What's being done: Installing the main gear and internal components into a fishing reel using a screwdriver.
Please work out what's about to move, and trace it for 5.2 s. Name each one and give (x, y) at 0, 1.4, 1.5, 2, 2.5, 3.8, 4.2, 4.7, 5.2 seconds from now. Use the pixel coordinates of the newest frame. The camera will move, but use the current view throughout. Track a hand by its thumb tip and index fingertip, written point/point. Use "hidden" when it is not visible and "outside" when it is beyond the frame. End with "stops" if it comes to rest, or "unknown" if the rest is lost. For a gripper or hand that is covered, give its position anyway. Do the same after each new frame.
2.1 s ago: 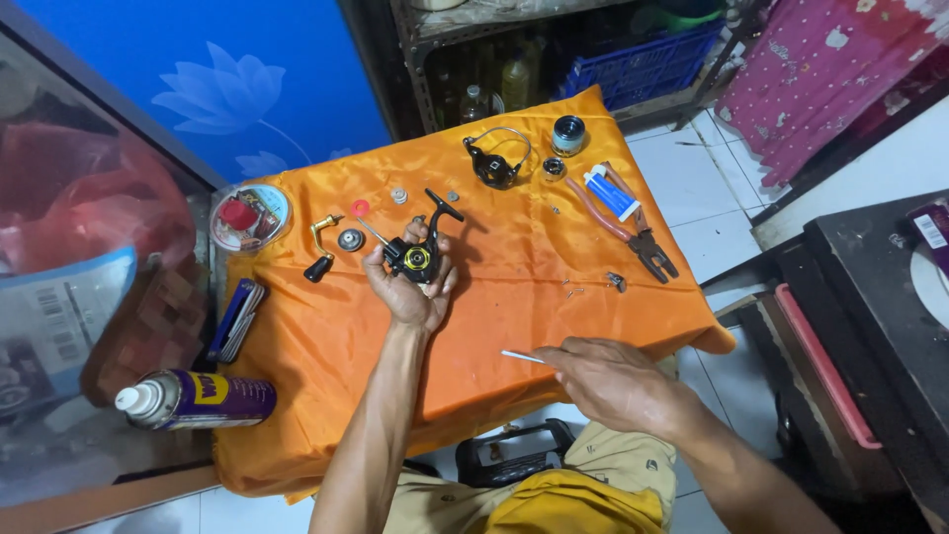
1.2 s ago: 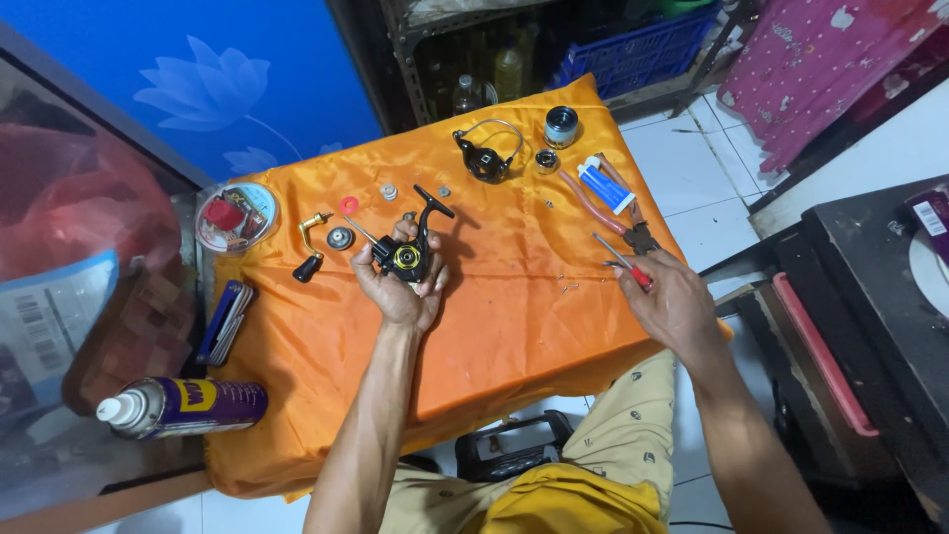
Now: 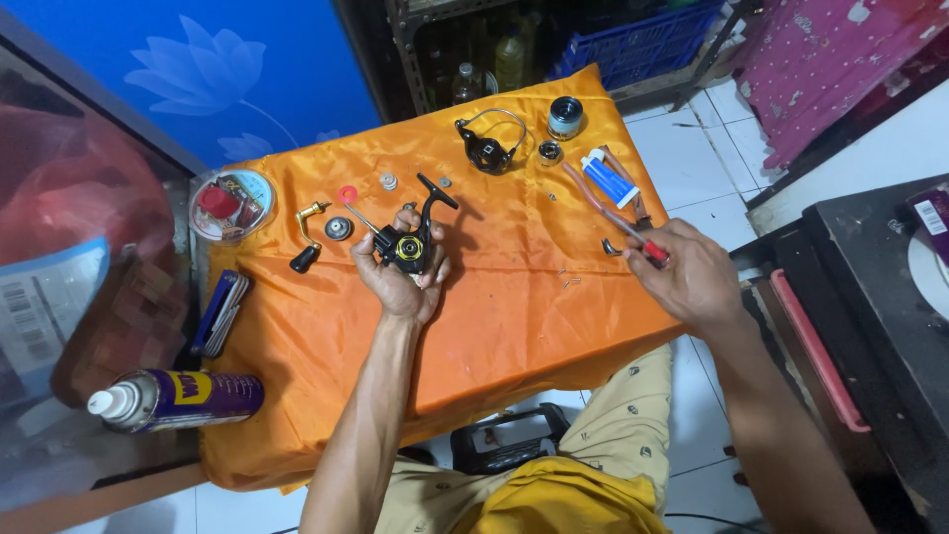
red-handled screwdriver: (649, 248) (633, 239) (636, 242) (620, 248) (502, 292) (473, 289) (476, 286) (470, 281) (465, 279)
left hand: (363, 234)/(410, 218) (366, 235)/(413, 219) (367, 235)/(413, 219) (362, 234)/(409, 218) (352, 239)/(401, 226) (369, 237)/(419, 253) (378, 237)/(423, 256) (377, 239)/(421, 255) (373, 240)/(415, 253)
right hand: (630, 256)/(631, 251) (627, 249)/(622, 242) (628, 249)/(623, 244) (617, 274)/(616, 259) (521, 325)/(508, 284) (503, 302)/(489, 285) (502, 297)/(497, 284) (488, 290)/(486, 280) (476, 290)/(493, 275)

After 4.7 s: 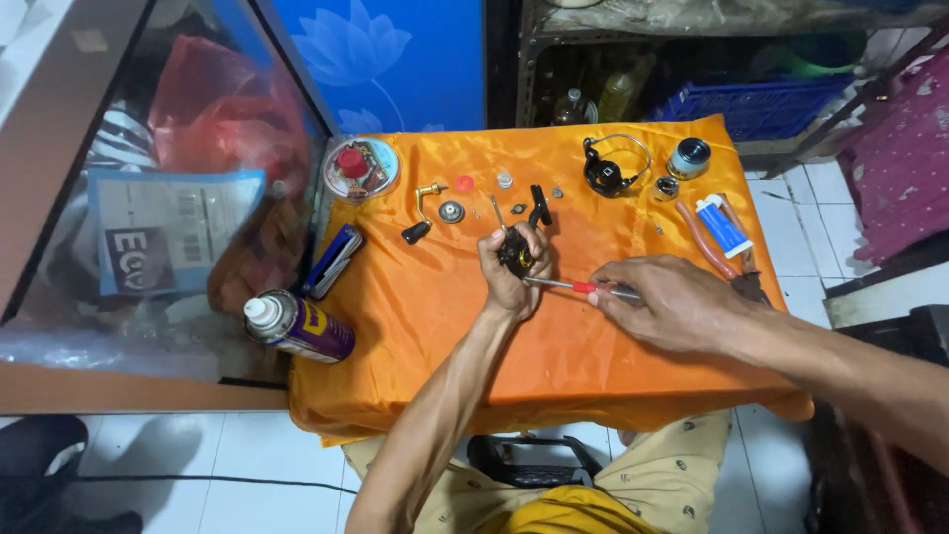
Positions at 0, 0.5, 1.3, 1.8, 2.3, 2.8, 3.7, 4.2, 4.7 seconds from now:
red-handled screwdriver: (586, 288) (583, 285) (599, 282) (594, 277) (589, 270) (592, 267) stops
right hand: (606, 300)/(599, 290) (594, 297)/(611, 287) (614, 301)/(644, 286) (605, 291)/(634, 273) (601, 273)/(629, 271) (606, 280)/(630, 258) (597, 273)/(638, 262) (608, 274)/(640, 254) (608, 269)/(643, 249)

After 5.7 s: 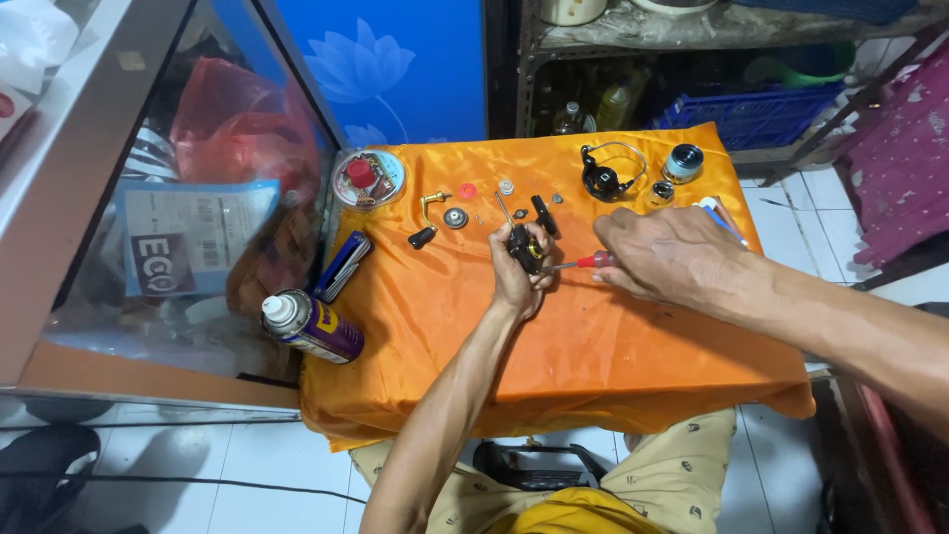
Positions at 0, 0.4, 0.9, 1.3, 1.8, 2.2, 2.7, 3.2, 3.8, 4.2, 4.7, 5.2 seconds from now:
red-handled screwdriver: (587, 261) (594, 238) (549, 227) (544, 231) (578, 243) (599, 264) (600, 266) (597, 264) (596, 260) (597, 259) (596, 257) (600, 241)
right hand: (604, 268)/(632, 251) (606, 270)/(620, 257) (550, 271)/(551, 264) (544, 266)/(557, 277) (586, 268)/(593, 252) (628, 276)/(628, 264) (629, 279)/(627, 264) (624, 268)/(639, 266) (613, 263)/(642, 256) (618, 264)/(642, 251) (620, 263)/(640, 250) (636, 235)/(634, 219)

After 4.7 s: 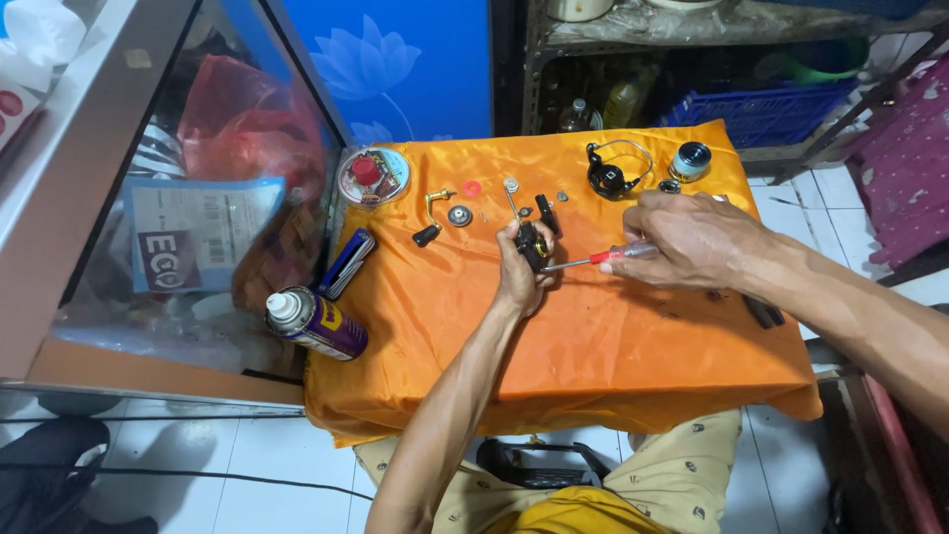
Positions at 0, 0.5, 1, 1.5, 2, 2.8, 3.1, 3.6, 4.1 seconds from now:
left hand: (510, 219)/(550, 243) (513, 214)/(548, 232) (491, 213)/(532, 233) stops
right hand: (625, 263)/(645, 250) (641, 235)/(640, 218) (635, 237)/(650, 247) (632, 246)/(642, 247) (616, 258)/(638, 243) (608, 258)/(636, 251) (607, 255)/(640, 257) (611, 262)/(631, 253) (608, 261)/(631, 250)

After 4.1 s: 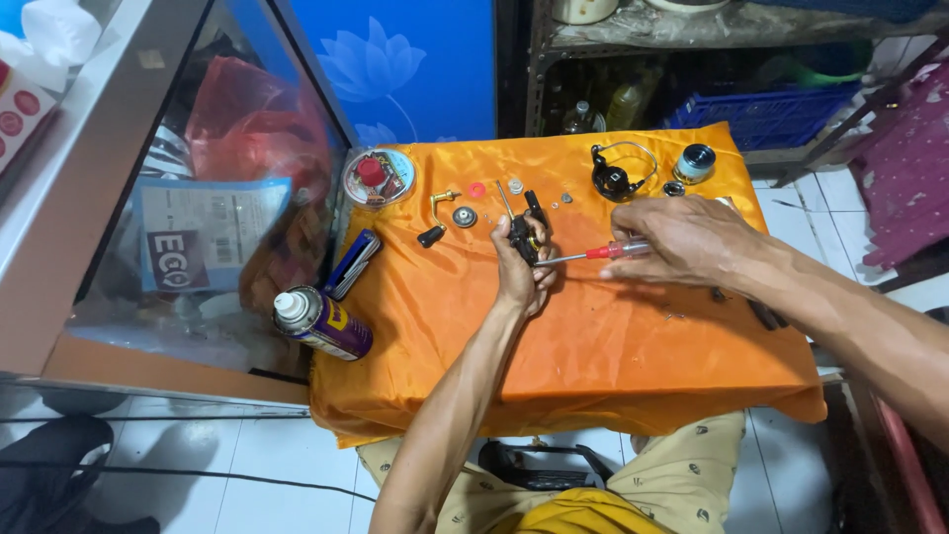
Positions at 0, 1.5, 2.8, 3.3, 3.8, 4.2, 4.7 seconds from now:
black and gold fishing reel body: (525, 240) (529, 237) (543, 240) (550, 241) (546, 245) (531, 245) (528, 247)
red-handled screwdriver: (599, 252) (566, 230) (590, 237) (576, 244) (577, 250) (551, 259) (603, 283)
left hand: (496, 213)/(538, 234) (499, 218)/(541, 229) (507, 212)/(563, 228) (530, 224)/(583, 198) (521, 229)/(573, 219) (507, 216)/(551, 231) (512, 208)/(545, 247)
right hand: (612, 261)/(635, 250) (538, 249)/(548, 262) (571, 269)/(583, 239) (548, 276)/(559, 233) (547, 278)/(560, 237) (530, 291)/(548, 246) (624, 301)/(624, 285)

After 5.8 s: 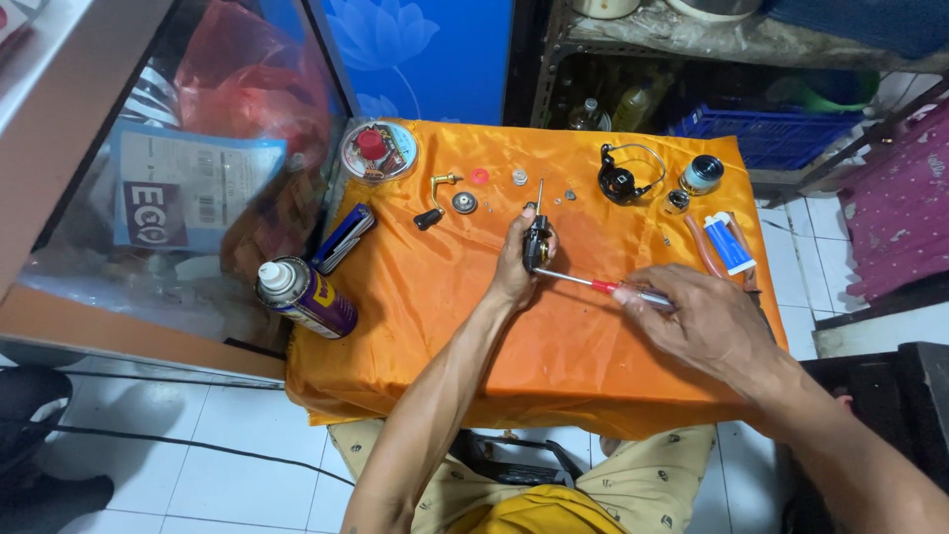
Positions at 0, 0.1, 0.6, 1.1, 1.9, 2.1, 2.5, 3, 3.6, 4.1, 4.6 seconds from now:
red-handled screwdriver: (603, 286) (603, 285) (607, 285) (607, 286) (609, 284) (608, 282) (610, 285) (612, 286) (545, 291) stops
right hand: (628, 295)/(633, 292) (629, 293)/(633, 293) (625, 302)/(639, 288) (623, 309)/(643, 290) (622, 309)/(646, 282) (625, 301)/(646, 289) (624, 304)/(641, 288) (623, 300)/(637, 283) (557, 285)/(545, 262) (556, 286)/(544, 266) (553, 289)/(551, 261)

